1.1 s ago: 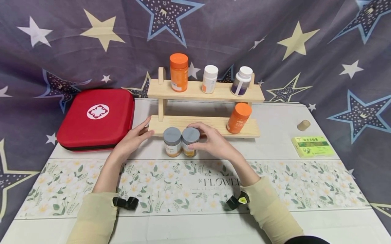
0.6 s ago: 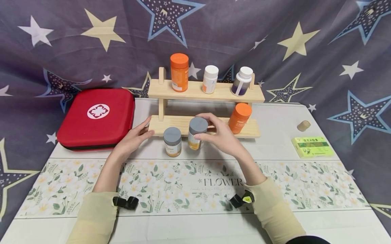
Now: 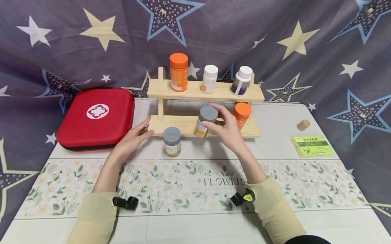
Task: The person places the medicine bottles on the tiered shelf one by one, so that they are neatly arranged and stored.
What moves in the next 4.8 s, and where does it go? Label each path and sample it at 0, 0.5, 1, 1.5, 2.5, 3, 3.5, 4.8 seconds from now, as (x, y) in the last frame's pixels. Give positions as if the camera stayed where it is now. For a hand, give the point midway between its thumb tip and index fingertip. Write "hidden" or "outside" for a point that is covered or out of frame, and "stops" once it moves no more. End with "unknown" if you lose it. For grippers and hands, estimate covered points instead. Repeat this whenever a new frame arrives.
right hand: (202, 114) (205, 111) (204, 108) (204, 107) (205, 99) (177, 113) (168, 124) (167, 136)

